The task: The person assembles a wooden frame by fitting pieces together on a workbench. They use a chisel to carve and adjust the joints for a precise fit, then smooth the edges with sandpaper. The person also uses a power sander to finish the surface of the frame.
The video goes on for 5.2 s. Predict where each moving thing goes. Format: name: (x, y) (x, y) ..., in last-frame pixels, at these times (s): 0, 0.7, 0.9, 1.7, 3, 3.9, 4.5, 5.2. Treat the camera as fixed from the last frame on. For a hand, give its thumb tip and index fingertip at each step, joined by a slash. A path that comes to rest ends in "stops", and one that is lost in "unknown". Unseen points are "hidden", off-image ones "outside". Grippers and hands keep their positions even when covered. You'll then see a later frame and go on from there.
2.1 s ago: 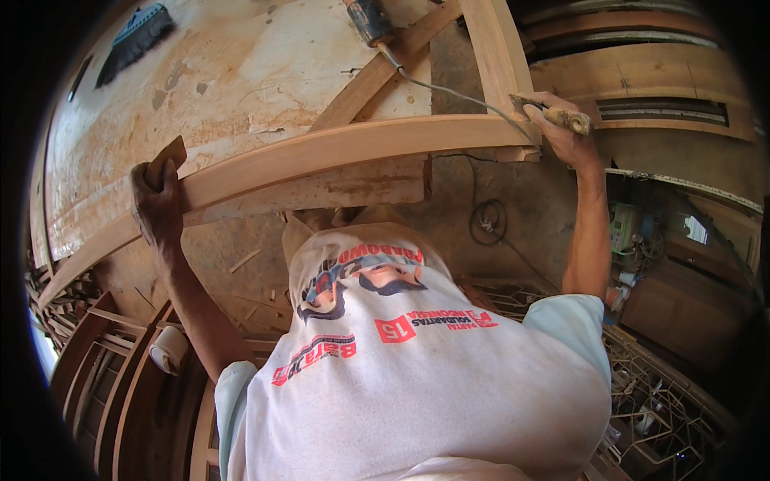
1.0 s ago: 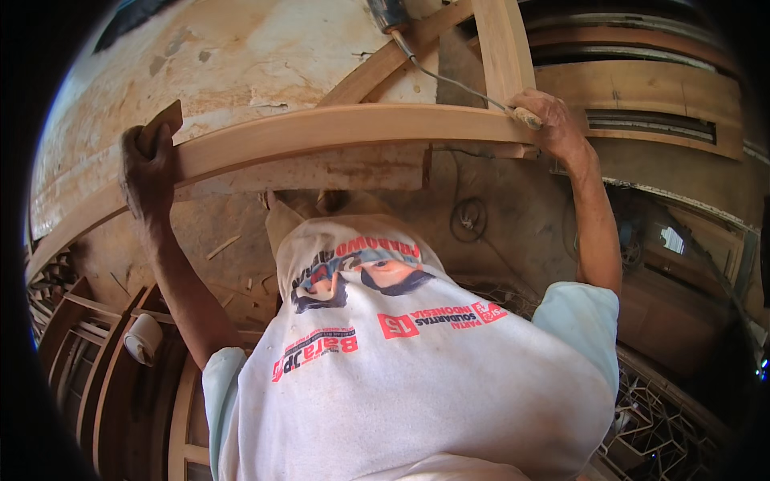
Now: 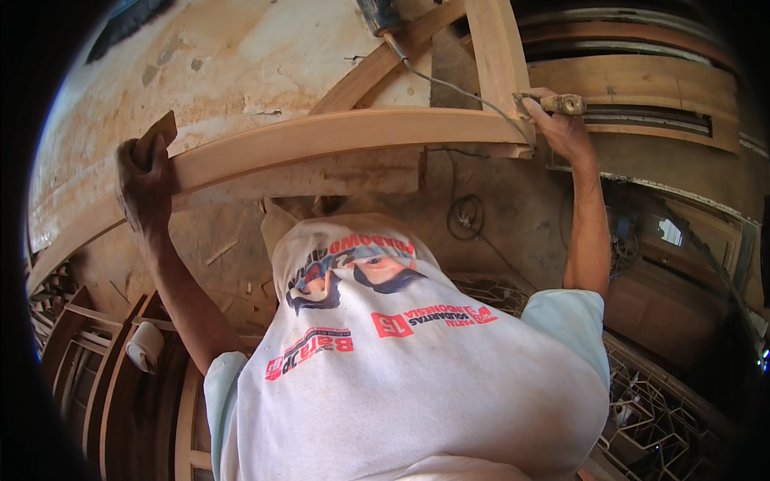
wooden-handled putty knife: (550, 103) (542, 90) (546, 92) (546, 93) (543, 65) outside (535, 36) (554, 113)
right hand: (529, 106)/(528, 99) (523, 94)/(517, 99) (527, 95)/(518, 96) (527, 94)/(520, 95) (523, 53)/(517, 49) outside (515, 35)/(512, 30) (533, 108)/(531, 102)

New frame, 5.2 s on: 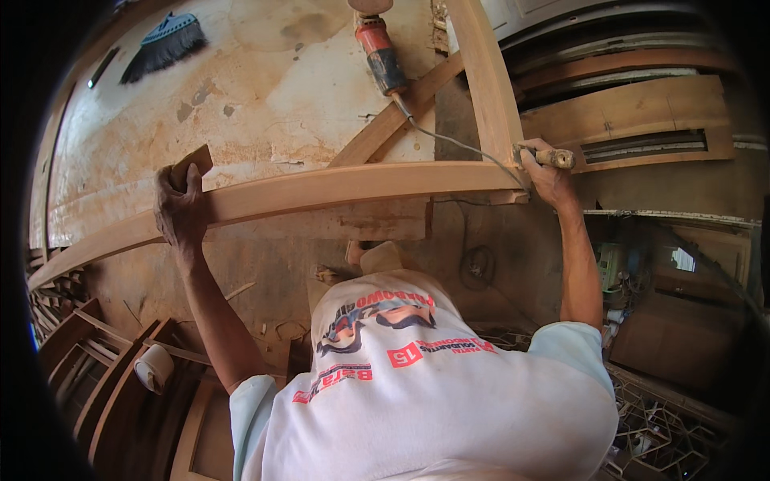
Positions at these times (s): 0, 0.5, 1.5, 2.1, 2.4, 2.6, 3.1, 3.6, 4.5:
wooden-handled putty knife: (544, 156) (520, 40) outside (499, 9) (495, 11) (496, 18) (535, 137) (545, 155) (537, 163)
folded brown sandpaper: (192, 166) (186, 175) (181, 184) (183, 178) stops
left hand: (192, 165)/(174, 169) (184, 174)/(170, 179) (178, 184)/(163, 190) (181, 178)/(165, 184) (181, 179)/(165, 185) (178, 179)/(163, 185) (182, 173)/(163, 180) stops
right hand: (525, 154)/(523, 149) (500, 33)/(495, 31) outside (482, 8)/(478, 6) (479, 12)/(475, 7) (481, 21)/(479, 18) (519, 132)/(512, 123) (524, 148)/(517, 141) (520, 154)/(513, 146)

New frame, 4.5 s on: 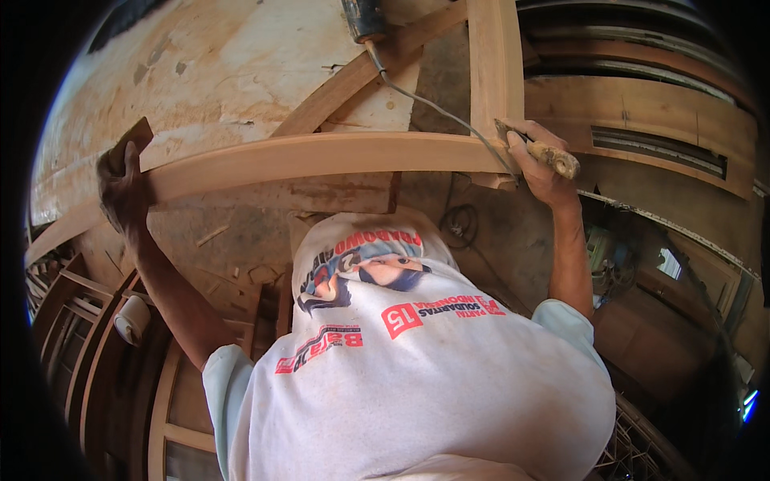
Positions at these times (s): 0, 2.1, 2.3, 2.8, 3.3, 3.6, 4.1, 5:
wooden-handled putty knife: (537, 148) (546, 157) (550, 157) (550, 161) (522, 158) (540, 172) (557, 176) (446, 132)
folded brown sandpaper: (132, 142) (122, 157) (121, 158) (122, 154) (127, 151) (139, 142) (182, 107) (134, 142)
left hand: (131, 142)/(116, 148) (126, 151)/(109, 163) (124, 152)/(110, 164) (124, 149)/(109, 162) (128, 146)/(113, 154) (134, 139)/(124, 139) (183, 96)/(167, 78) (329, 164)/(320, 141)
right hand: (517, 133)/(510, 121) (522, 143)/(519, 127) (528, 141)/(526, 123) (527, 145)/(526, 125) (503, 143)/(499, 127) (519, 153)/(518, 133) (540, 157)/(540, 138) (414, 125)/(398, 108)

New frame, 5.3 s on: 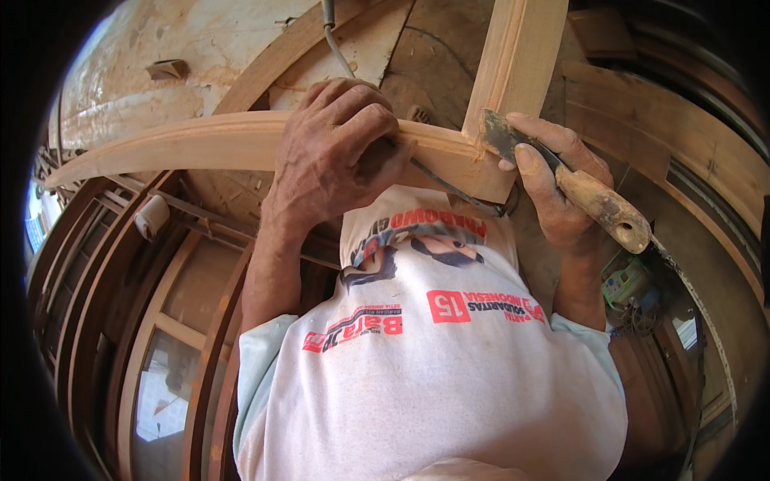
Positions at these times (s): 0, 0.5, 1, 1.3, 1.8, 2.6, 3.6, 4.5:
wooden-handled putty knife: (564, 178) (541, 163) (518, 171) (492, 180) (524, 209) (571, 234) (550, 196) (553, 171)
left hand: (400, 145)/(389, 132) (373, 142)/(370, 131) (368, 138)/(366, 129) (366, 138)/(363, 127) (378, 141)/(373, 134) (415, 151)/(415, 140) (398, 131)/(395, 119) (402, 126)/(396, 117)
right hand: (520, 153)/(514, 124) (492, 146)/(483, 134) (471, 149)/(458, 118) (448, 161)/(434, 125) (498, 174)/(496, 137) (549, 191)/(550, 162) (517, 165)/(512, 143) (510, 148)/(502, 128)

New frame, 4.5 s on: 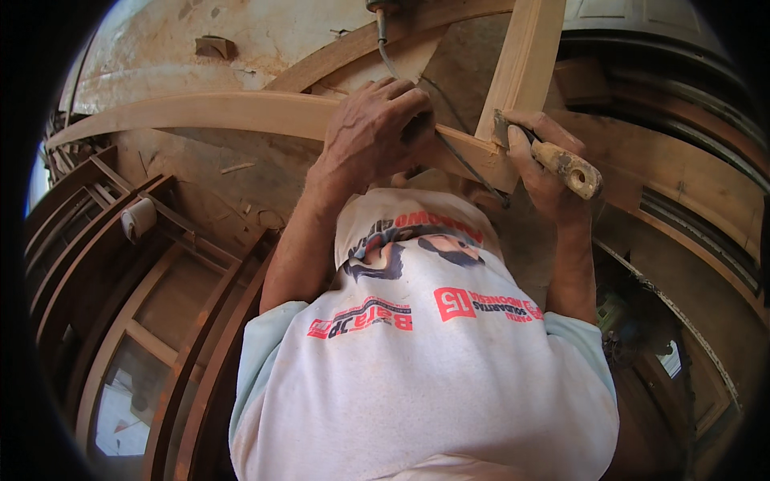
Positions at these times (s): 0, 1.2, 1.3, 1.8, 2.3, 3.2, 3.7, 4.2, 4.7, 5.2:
wooden-handled putty knife: (544, 153) (527, 114) (522, 128) (537, 118) (527, 125) (553, 167) (558, 168) (567, 174) (547, 179) (555, 184)
left hand: (425, 119)/(422, 111) (415, 117)/(412, 109) (418, 119)/(412, 113) (426, 121)/(417, 114) (430, 122)/(419, 115) (429, 122)/(429, 112) (438, 121)/(434, 112) (441, 124)/(436, 114) (439, 121)/(433, 111) (434, 120)/(429, 112)
right hand: (510, 137)/(505, 121) (490, 122)/(487, 114) (490, 125)/(485, 120) (510, 115)/(506, 109) (503, 119)/(500, 113) (525, 153)/(520, 135) (525, 152)/(521, 130) (537, 156)/(533, 134) (516, 157)/(517, 134) (531, 154)/(528, 131)

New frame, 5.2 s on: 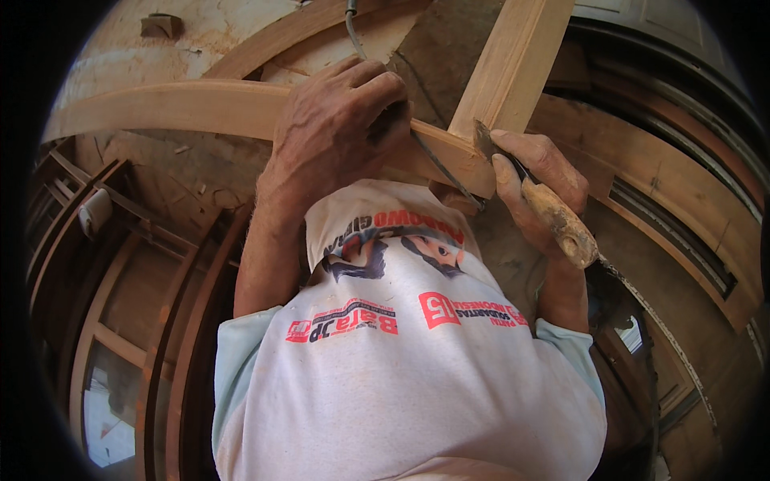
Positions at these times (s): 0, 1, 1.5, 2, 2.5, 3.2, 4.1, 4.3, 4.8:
wooden-handled putty knife: (533, 192) (537, 175) (546, 173) (544, 188) (560, 183) (536, 178) (239, 293) (267, 291) (187, 207)
left hand: (396, 109)/(391, 101) (396, 109)/(388, 100) (399, 107)/(391, 99) (404, 108)/(398, 99) (409, 107)/(404, 97) (436, 185)/(419, 149) (251, 296)/(243, 290) (281, 293)/(275, 290) (208, 230)/(203, 216)
right hand: (507, 155)/(508, 131) (501, 154)/(499, 127) (507, 148)/(510, 120) (507, 160)/(506, 137) (528, 154)/(529, 129) (505, 166)/(501, 142) (243, 321)/(225, 302) (272, 324)/(248, 302) (239, 179)/(230, 139)

